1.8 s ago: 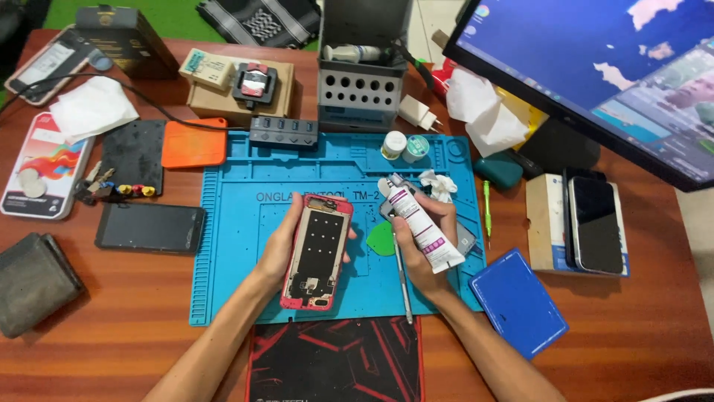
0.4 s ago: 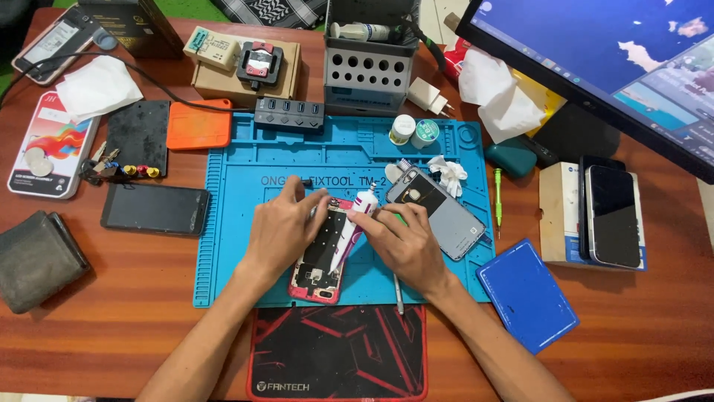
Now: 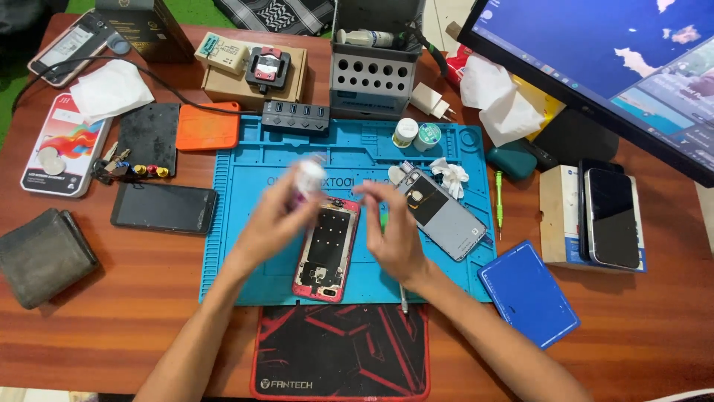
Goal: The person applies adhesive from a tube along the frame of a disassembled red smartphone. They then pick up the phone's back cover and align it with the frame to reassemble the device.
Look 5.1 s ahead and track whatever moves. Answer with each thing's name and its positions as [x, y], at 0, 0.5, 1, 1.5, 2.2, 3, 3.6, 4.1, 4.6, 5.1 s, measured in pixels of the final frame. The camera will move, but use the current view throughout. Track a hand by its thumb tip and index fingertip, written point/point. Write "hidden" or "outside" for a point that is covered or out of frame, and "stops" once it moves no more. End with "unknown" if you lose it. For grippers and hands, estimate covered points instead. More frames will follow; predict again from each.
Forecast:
white and purple adhesive tube: [303, 188] [283, 181] [313, 201] [296, 183] [424, 204] [418, 226] [403, 241] [401, 241] stops
left hand: [323, 203]/[323, 170] [294, 181]/[284, 173] [324, 199]/[314, 188] [296, 175]/[302, 161] [364, 240]/[322, 188] [341, 215]/[363, 209] [343, 204]/[370, 214] [340, 206]/[371, 204] [339, 206]/[370, 204] [339, 210]/[363, 208]
right hand: [369, 203]/[362, 182] [319, 183]/[313, 176] [350, 183]/[345, 169] [361, 185]/[355, 164] [406, 212]/[414, 182] [410, 225]/[411, 210] [396, 242]/[403, 225] [395, 241]/[395, 225] [391, 239]/[391, 222] [392, 236]/[394, 220]

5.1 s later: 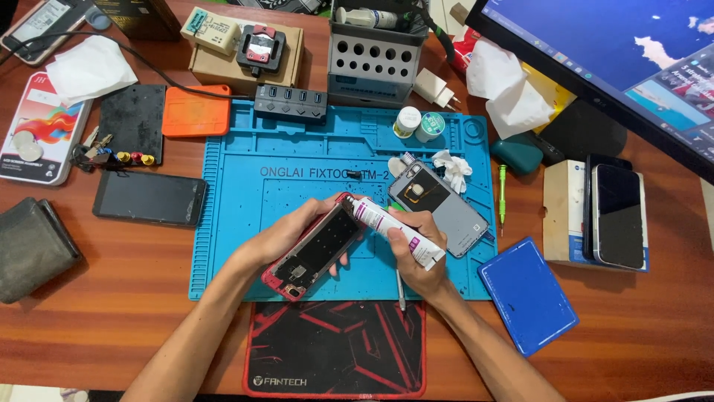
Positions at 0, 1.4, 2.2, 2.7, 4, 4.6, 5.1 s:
left hand: [336, 205]/[361, 202] [336, 206]/[365, 202] [335, 199]/[371, 194] [334, 200]/[371, 197] [331, 197]/[370, 194] [327, 191]/[369, 192] [321, 184]/[367, 191]

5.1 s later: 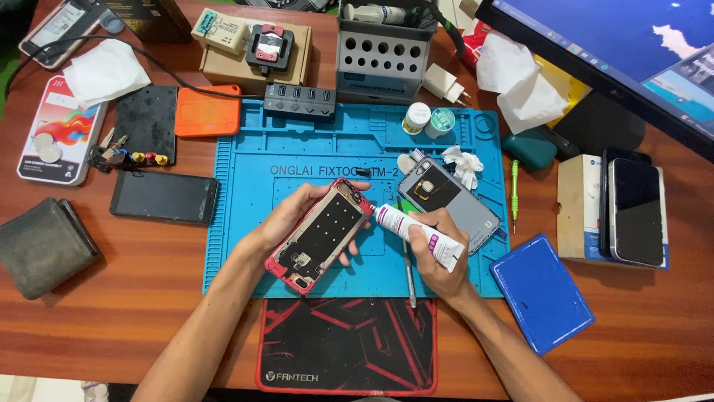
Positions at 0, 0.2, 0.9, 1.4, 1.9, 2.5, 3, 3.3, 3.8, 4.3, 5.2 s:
white and purple adhesive tube: [419, 236] [420, 236] [421, 237] [418, 241] [414, 245] [410, 251] [406, 254] [405, 255] [401, 260] [396, 266] [390, 276]
left hand: [330, 181]/[376, 188] [327, 179]/[375, 187] [319, 179]/[364, 180] [319, 180]/[364, 181] [317, 180]/[363, 184] [317, 179]/[360, 178] [319, 177]/[361, 180] [315, 178]/[359, 177] stops
right hand: [412, 229]/[410, 221] [412, 228]/[411, 221] [414, 231]/[410, 223] [409, 234]/[406, 223] [408, 240]/[404, 230] [403, 245]/[399, 238] [401, 246]/[395, 239] [399, 248]/[393, 240] [394, 251]/[389, 245] [390, 257]/[383, 252] [384, 271]/[377, 264]

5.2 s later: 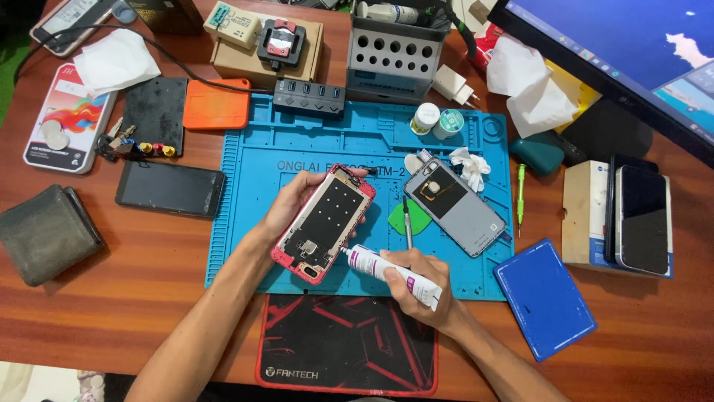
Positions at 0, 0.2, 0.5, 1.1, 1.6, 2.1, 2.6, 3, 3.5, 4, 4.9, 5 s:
white and purple adhesive tube: [394, 275] [392, 276] [391, 278] [386, 289] [383, 294] [380, 299] [373, 306] [370, 303] [366, 303] [364, 300] stops
right hand: [388, 269]/[381, 262] [385, 271]/[378, 262] [384, 273]/[379, 266] [378, 283]/[371, 277] [373, 295]/[371, 275] [370, 302]/[369, 284] [365, 307]/[363, 290] [361, 306]/[359, 288] [356, 303]/[356, 287] [354, 300]/[354, 285] [348, 301]/[343, 291] [351, 297]/[347, 288]

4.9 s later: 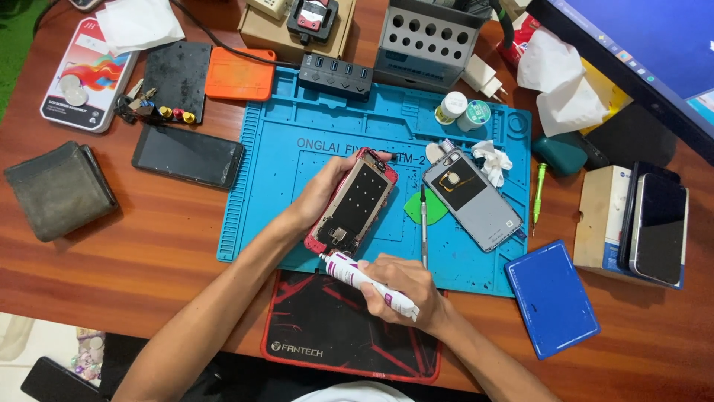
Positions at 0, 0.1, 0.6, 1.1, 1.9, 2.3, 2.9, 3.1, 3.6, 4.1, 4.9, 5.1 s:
red smartphone frame: [351, 207] [352, 205] [355, 206] [357, 210] [358, 210] [358, 211] [359, 212] [360, 211] [358, 212] [359, 212] [356, 221] [356, 222]
white and purple adhesive tube: [371, 285] [374, 282] [372, 284] [372, 281] [377, 273] [380, 268] [385, 262] [386, 262] [387, 257] [393, 251] [406, 245] [408, 243]
left hand: [351, 160]/[389, 157] [351, 162]/[387, 157] [356, 162]/[394, 159] [360, 166]/[396, 164] [363, 167]/[398, 165] [361, 169]/[397, 164] [364, 171]/[400, 165] [364, 171]/[402, 164] [364, 171]/[402, 166] [369, 173]/[404, 168] [369, 183]/[406, 179] [366, 181]/[403, 180]
right hand: [363, 283]/[358, 274] [367, 280]/[362, 271] [365, 284]/[359, 272] [365, 278]/[358, 266] [368, 269]/[363, 259] [371, 267]/[368, 258] [375, 259]/[376, 249] [377, 258]/[376, 249] [378, 254]/[379, 246] [384, 248]/[385, 236] [398, 238]/[397, 230] [399, 238]/[398, 228]

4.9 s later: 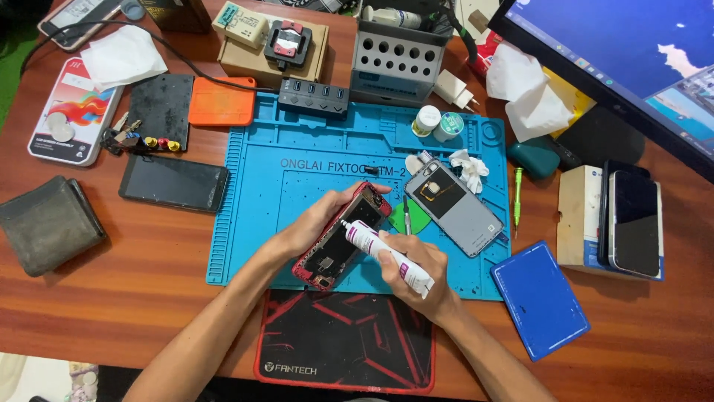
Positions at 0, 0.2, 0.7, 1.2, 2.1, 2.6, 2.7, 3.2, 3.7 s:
red smartphone frame: [340, 237] [340, 237] [341, 239] [341, 240] [339, 241] [340, 243] [339, 240] [303, 168] [321, 161]
white and purple adhesive tube: [389, 257] [392, 255] [398, 251] [403, 247] [412, 240] [413, 239] [427, 233] [392, 227] [370, 235]
left hand: [349, 199]/[387, 193] [347, 198]/[384, 194] [349, 198]/[387, 195] [350, 196]/[388, 196] [354, 197]/[391, 199] [355, 198]/[391, 199] [352, 200]/[384, 200] [269, 138]/[314, 130] [287, 143]/[314, 130]
right hand: [381, 251]/[380, 243] [383, 250]/[382, 241] [393, 245]/[390, 234] [396, 241]/[394, 230] [403, 235]/[401, 224] [404, 233]/[406, 222] [421, 228]/[425, 216] [360, 287]/[378, 215] [352, 272]/[357, 219]

